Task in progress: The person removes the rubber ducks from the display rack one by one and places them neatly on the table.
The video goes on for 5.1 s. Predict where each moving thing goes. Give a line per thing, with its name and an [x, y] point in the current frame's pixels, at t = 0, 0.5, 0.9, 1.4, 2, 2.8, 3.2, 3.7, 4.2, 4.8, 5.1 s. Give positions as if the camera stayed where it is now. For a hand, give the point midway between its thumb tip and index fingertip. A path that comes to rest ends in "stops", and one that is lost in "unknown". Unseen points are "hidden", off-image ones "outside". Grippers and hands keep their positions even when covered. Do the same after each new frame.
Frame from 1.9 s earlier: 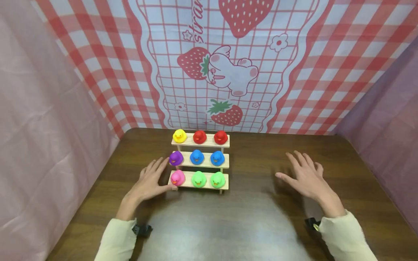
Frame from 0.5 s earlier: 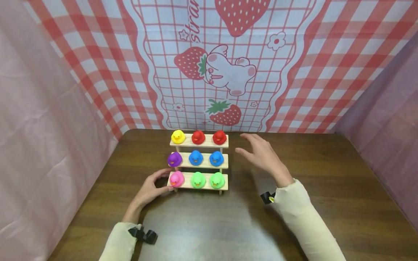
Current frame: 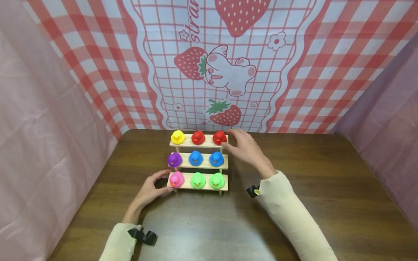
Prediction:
red rubber duck: [219, 138] [219, 137] [220, 137] [227, 136] [247, 142] [258, 155] stops
right hand: [228, 138] [221, 137] [221, 138] [228, 137] [249, 142] [260, 156] [261, 157] [263, 156] [249, 138] [218, 131] [208, 133]

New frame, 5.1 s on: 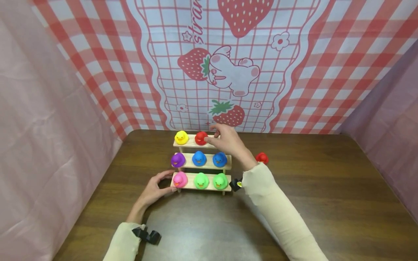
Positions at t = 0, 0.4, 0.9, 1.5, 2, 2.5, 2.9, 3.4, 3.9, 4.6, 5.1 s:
red rubber duck: [201, 138] [202, 138] [202, 137] [208, 135] [230, 134] [256, 140] [268, 146] [276, 154] [277, 158] stops
right hand: [211, 133] [204, 136] [202, 138] [210, 135] [232, 135] [258, 139] [271, 146] [278, 153] [280, 157] [280, 157] [282, 146]

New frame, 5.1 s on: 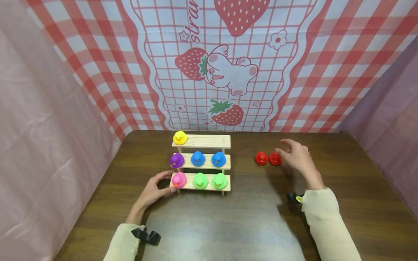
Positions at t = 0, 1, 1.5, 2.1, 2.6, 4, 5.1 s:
yellow rubber duck: [180, 138] [180, 138] [180, 138] [179, 137] [180, 136] [201, 130] [257, 137]
right hand: [281, 145] [227, 124] [202, 127] [186, 133] [183, 136] [204, 128] [260, 137]

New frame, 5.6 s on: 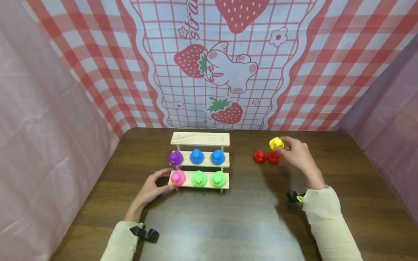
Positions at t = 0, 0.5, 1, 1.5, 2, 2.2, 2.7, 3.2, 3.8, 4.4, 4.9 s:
yellow rubber duck: [276, 144] [288, 152] [288, 156] stops
blue rubber duck: [217, 157] [217, 157] [217, 157] [217, 157] [217, 157] [217, 157] [217, 157] [217, 157] [218, 157] [221, 155] [238, 152]
right hand: [280, 143] [291, 152] [291, 155] [293, 155] [288, 145] [281, 141] [250, 141] [225, 151] [218, 157] [221, 155] [240, 152]

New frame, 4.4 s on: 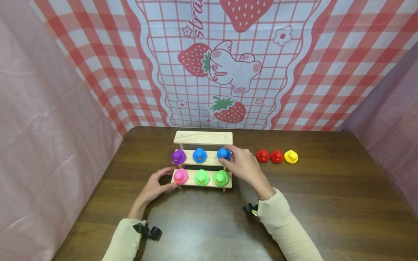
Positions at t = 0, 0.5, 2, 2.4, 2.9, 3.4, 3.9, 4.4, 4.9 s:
blue rubber duck: [224, 154] [242, 151] [262, 169] stops
right hand: [224, 154] [243, 151] [264, 167] [265, 167] [262, 161] [239, 154] [218, 153] [205, 152] [201, 155]

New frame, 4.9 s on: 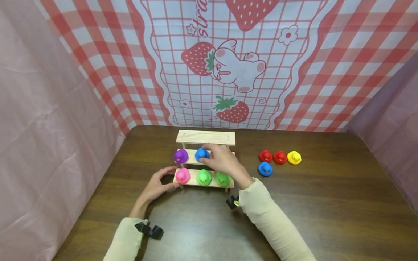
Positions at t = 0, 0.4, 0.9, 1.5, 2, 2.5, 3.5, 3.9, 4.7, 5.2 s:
blue rubber duck: [202, 154] [202, 154] [209, 152] [237, 155] [261, 157] [278, 162] [281, 170] stops
right hand: [204, 155] [204, 154] [211, 152] [239, 155] [264, 157] [281, 161] [285, 168] [284, 166] [252, 149] [225, 144]

